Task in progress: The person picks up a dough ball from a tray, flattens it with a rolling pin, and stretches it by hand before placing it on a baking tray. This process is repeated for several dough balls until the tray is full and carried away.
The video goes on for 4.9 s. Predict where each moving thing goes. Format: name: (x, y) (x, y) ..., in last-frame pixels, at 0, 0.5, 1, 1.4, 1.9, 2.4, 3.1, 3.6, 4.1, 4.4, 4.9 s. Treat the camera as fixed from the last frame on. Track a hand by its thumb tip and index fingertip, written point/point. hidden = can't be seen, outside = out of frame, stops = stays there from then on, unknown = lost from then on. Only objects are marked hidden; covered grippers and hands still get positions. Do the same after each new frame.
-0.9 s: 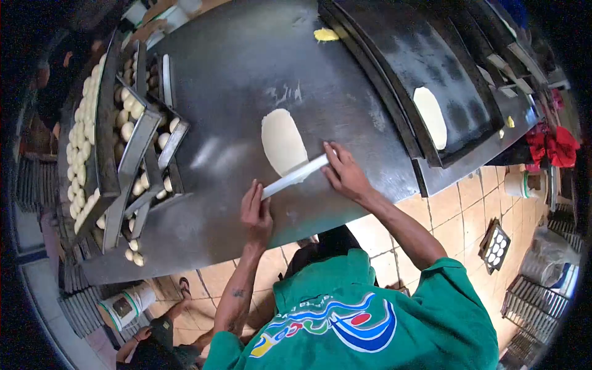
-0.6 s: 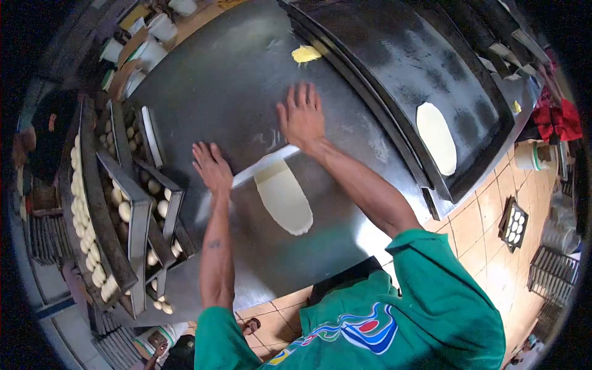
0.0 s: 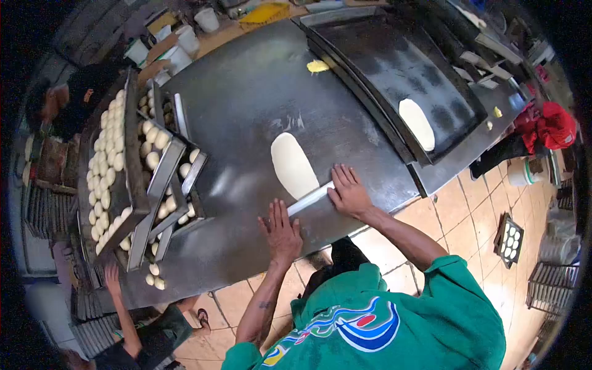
white rolling pin: (308, 200) (222, 192) (206, 211) (206, 211) (206, 211) (206, 211) (206, 211) (206, 211) (210, 221) (210, 224) (287, 204)
pale dough piece: (294, 166) (294, 166) (295, 173) (295, 171) (377, 160) (418, 53) (371, 87) (378, 79) stops
pale dough piece: hidden hidden hidden hidden hidden hidden hidden hidden hidden (120, 212) (279, 132)
left hand: (294, 218)/(280, 201) (246, 203)/(234, 193) (279, 145)/(275, 138) (279, 145)/(274, 144) (373, 129)/(368, 129) (421, 41)/(415, 43) (362, 59)/(357, 57) (239, 218)/(220, 227) (221, 247)/(212, 248) (220, 247)/(211, 247) (274, 224)/(264, 215)
right hand: (330, 188)/(335, 166) (314, 217)/(314, 203) (285, 140)/(282, 132) (289, 141)/(287, 142) (394, 128)/(391, 128) (426, 41)/(425, 42) (362, 61)/(362, 64) (310, 49)/(312, 44) (123, 216)/(120, 211) (120, 217)/(119, 212) (280, 142)/(280, 132)

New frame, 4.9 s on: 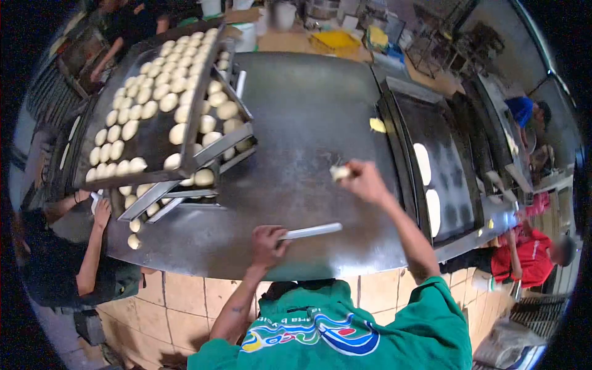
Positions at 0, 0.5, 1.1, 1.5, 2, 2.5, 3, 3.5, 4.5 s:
white rolling pin: (308, 231) (333, 228) (318, 212) (318, 177) (319, 233) (313, 184) (305, 235) (230, 187) (230, 187)
pale dough piece: (340, 172) (320, 206) (321, 204) (319, 197) (323, 203) (322, 204) (322, 204) (322, 204) (336, 216)
left hand: (290, 243)/(285, 232) (319, 201)/(301, 196) (299, 215)/(295, 205) (299, 137)/(297, 128) (297, 241)/(294, 223) (301, 141)/(294, 134) (303, 261)/(298, 237) (295, 190)/(291, 179) (342, 194)/(338, 188)
right hand: (341, 182)/(344, 173) (324, 205)/(341, 171) (340, 211)/(341, 200) (348, 144)/(356, 139) (343, 239)/(351, 222) (359, 154)/(374, 152) (336, 256)/(340, 245) (343, 215)/(350, 204) (359, 196)/(356, 195)

